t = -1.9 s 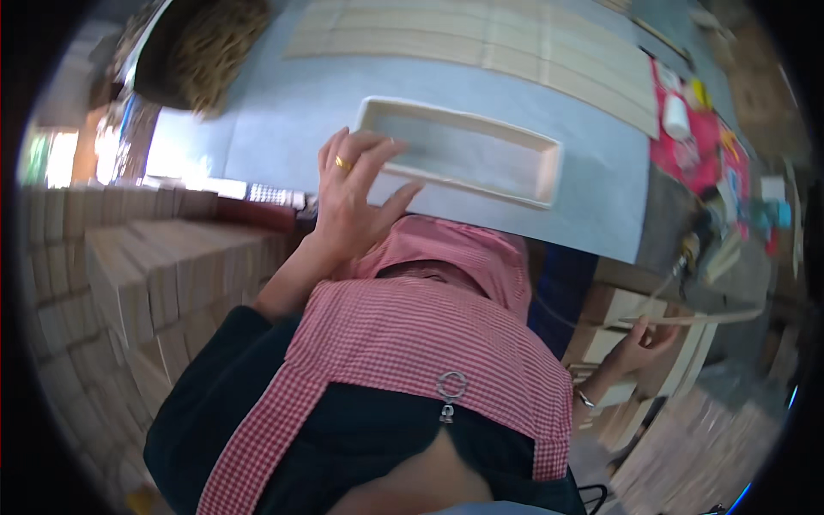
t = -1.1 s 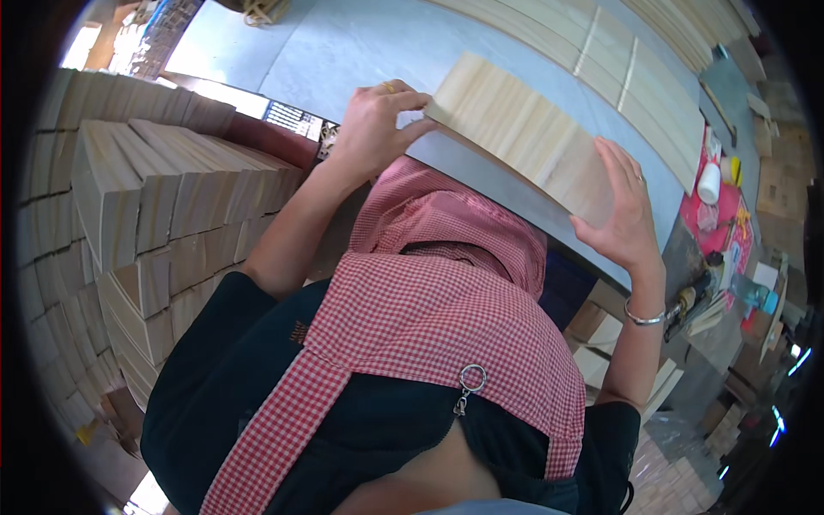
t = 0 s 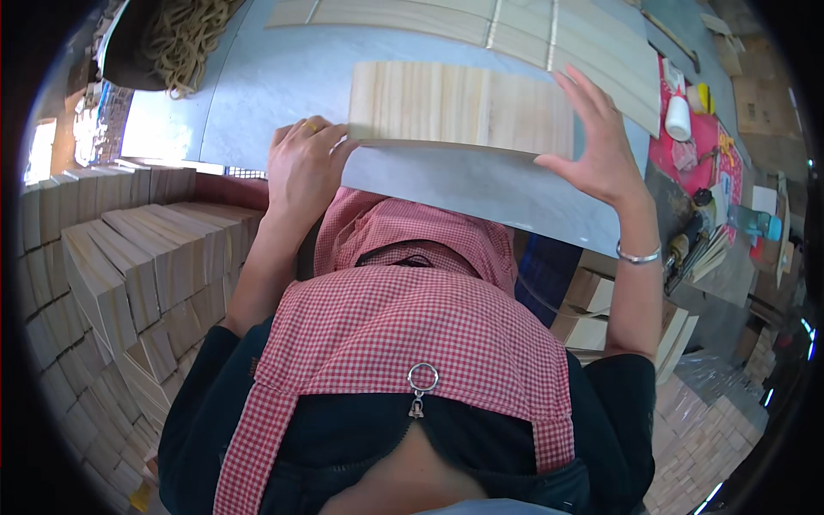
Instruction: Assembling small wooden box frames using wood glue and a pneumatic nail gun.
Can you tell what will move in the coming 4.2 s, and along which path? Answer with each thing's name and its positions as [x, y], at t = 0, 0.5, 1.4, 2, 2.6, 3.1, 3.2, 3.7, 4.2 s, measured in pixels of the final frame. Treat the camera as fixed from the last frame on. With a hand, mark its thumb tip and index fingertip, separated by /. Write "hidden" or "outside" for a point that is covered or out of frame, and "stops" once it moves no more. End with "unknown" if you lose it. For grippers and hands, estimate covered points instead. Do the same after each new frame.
left hand: [350, 141]/[343, 132] [344, 144]/[337, 134] [323, 162]/[311, 154] [517, 155]/[512, 118] [518, 154]/[515, 120] [521, 153]/[516, 118] [518, 153]/[516, 117] [527, 151]/[519, 119] [531, 145]/[519, 114]
right hand: [557, 142]/[562, 89] [569, 167]/[571, 160] [561, 163]/[565, 170] [565, 123]/[570, 115] [555, 105]/[559, 101] [576, 151]/[578, 143] [568, 171]/[571, 163] [560, 165]/[564, 162] [687, 222]/[690, 231]

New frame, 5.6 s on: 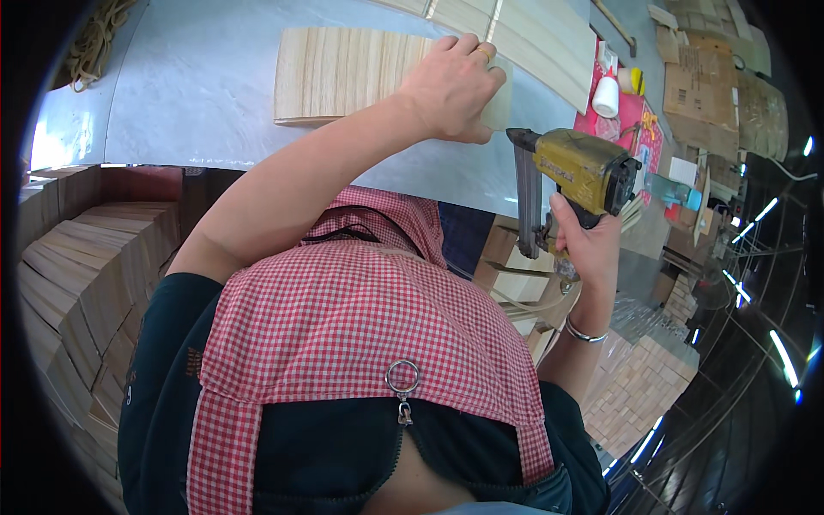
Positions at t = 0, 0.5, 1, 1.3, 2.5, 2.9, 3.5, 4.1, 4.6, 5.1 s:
rectangular wooden box frame: hidden hidden hidden hidden hidden hidden [436, 91] [433, 91] [405, 86] [400, 86]
thin wooden base panel: [393, 77] [394, 80] [392, 80] [393, 81] [394, 85] [410, 81] [426, 75] [424, 76] [400, 73] [380, 72]
yellow pneumatic nail gun: [573, 174] [570, 169] [576, 141] [572, 139] [579, 92] [586, 97] [547, 163] [542, 152] [485, 147] [429, 152]
right hand: [556, 197]/[563, 196] [553, 191]/[555, 197] [555, 167]/[557, 179] [553, 164]/[555, 175] [563, 118]/[564, 131] [567, 127]/[569, 141] [530, 188]/[535, 196] [525, 180]/[531, 185] [481, 188]/[494, 183] [428, 200]/[447, 181]

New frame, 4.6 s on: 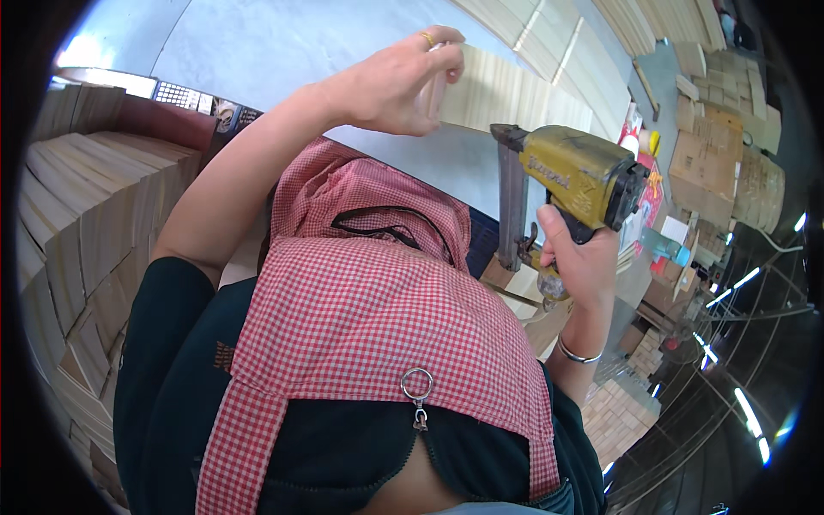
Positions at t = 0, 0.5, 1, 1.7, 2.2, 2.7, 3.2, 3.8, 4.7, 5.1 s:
rectangular wooden box frame: [496, 106] [490, 104] [489, 101] [454, 91] [454, 91] [459, 90] [459, 92] [446, 102] [497, 123] [497, 123]
thin wooden base panel: [515, 97] [505, 90] [494, 82] [443, 44] [443, 44] [464, 68] [475, 73] [492, 101] [504, 104] [504, 104]
yellow pneumatic nail gun: [566, 176] [534, 172] [534, 172] [544, 116] [561, 97] [560, 70] [563, 67] [611, 120] [618, 232] [623, 265]
left hand: [428, 117]/[443, 78] [433, 116]/[448, 71] [430, 117]/[452, 67] [363, 76]/[376, 34] [417, 85]/[401, 45] [441, 110]/[409, 66] [439, 107]/[406, 69] [494, 142]/[510, 105] [560, 272]/[565, 262] [496, 281]/[494, 261]
right hand: [544, 208]/[551, 207] [504, 208]/[515, 196] [506, 199]/[512, 201] [514, 155]/[530, 144] [534, 138]/[550, 131] [543, 107]/[556, 107] [551, 104]/[560, 104] [599, 144]/[603, 147] [603, 242]/[590, 249] [622, 269]/[606, 268]

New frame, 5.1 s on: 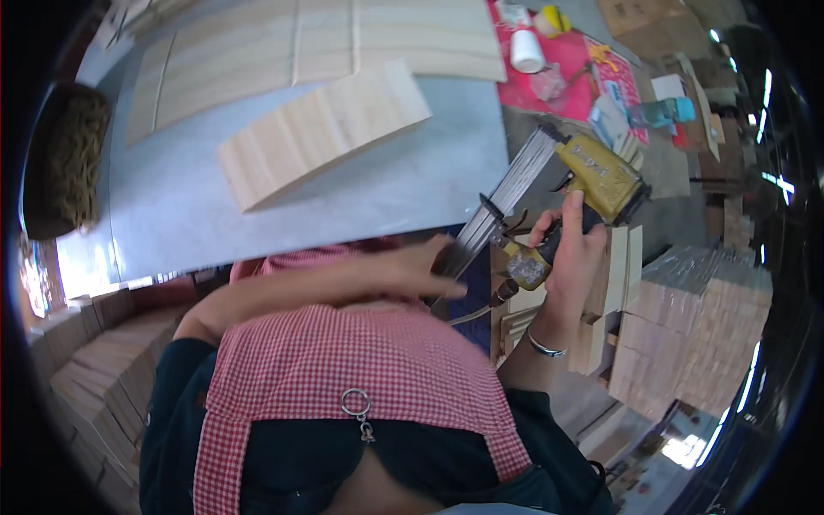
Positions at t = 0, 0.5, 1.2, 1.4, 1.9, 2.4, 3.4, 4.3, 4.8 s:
yellow pneumatic nail gun: [586, 180] [551, 164] [555, 163] [554, 162] [547, 153] [561, 156] [566, 157] [589, 160] [465, 79]
strip of metal nails: hidden hidden hidden [585, 112] [566, 138] [522, 153] [518, 151] hidden hidden
left hand: [449, 286]/[450, 264] [476, 250]/[471, 244] [468, 245]/[466, 237] [469, 243]/[464, 240] [475, 249]/[468, 240] [478, 253]/[470, 242] [473, 275]/[469, 229] [462, 228]/[477, 209] [320, 176]/[296, 133]
right hand: [574, 189]/[557, 200] [564, 177]/[560, 198] [581, 120]/[582, 123] [589, 120]/[589, 123] [572, 140]/[570, 138] [527, 155]/[529, 149] [529, 149]/[534, 136] [563, 191]/[570, 186] [460, 115]/[474, 97]

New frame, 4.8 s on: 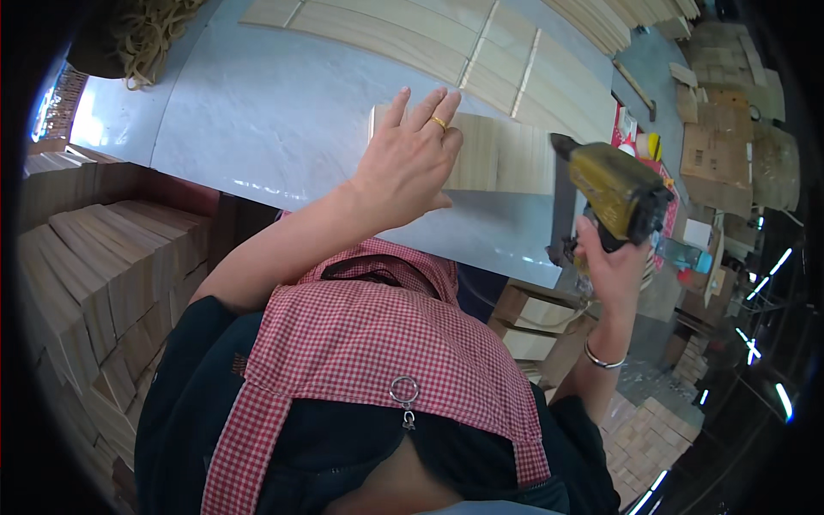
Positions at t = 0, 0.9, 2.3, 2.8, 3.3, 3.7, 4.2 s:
rectangular wooden box frame: [457, 161] [443, 164] hidden [443, 165] [413, 139] [276, 113] [200, 144]
thin wooden base panel: [470, 152] [468, 158] hidden [464, 155] [415, 167] [279, 117] [189, 146]
yellow pneumatic nail gun: [608, 193] [564, 142] [490, 120] [520, 213] [609, 252] [601, 227] hidden
right hand: [591, 217]/[604, 208] [549, 176]/[560, 164] [465, 163]/[487, 140] [486, 236]/[515, 215] [591, 273]/[611, 263] [607, 234]/[614, 233] [474, 158]/[479, 143]

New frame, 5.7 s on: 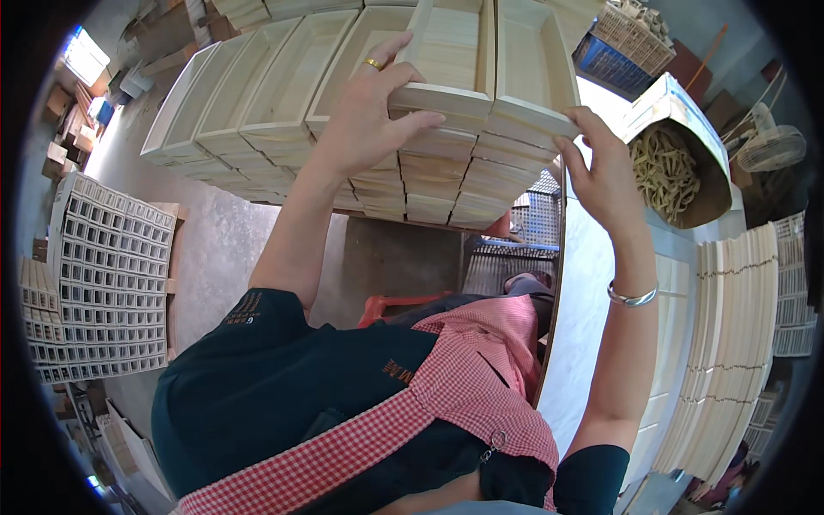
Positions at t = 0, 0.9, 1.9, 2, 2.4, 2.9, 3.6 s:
rectangular wooden box frame: [448, 54] [353, 80] [354, 71] [355, 70] [356, 70] [356, 70] [375, 57]
thin wooden base panel: [449, 45] [358, 70] [356, 63] [358, 61] [359, 61] [358, 62] [379, 47]
left hand: [432, 118]/[421, 91] [343, 150]/[360, 99] [370, 143]/[394, 109] [371, 144]/[395, 109] [372, 144]/[395, 112] [372, 143]/[395, 113] [386, 140]/[378, 120]
right hand: [562, 145]/[561, 118] [417, 148]/[410, 134] [425, 106]/[413, 113] [419, 115]/[407, 122] [416, 128]/[411, 137] [412, 138]/[410, 141] [491, 264]/[489, 263]

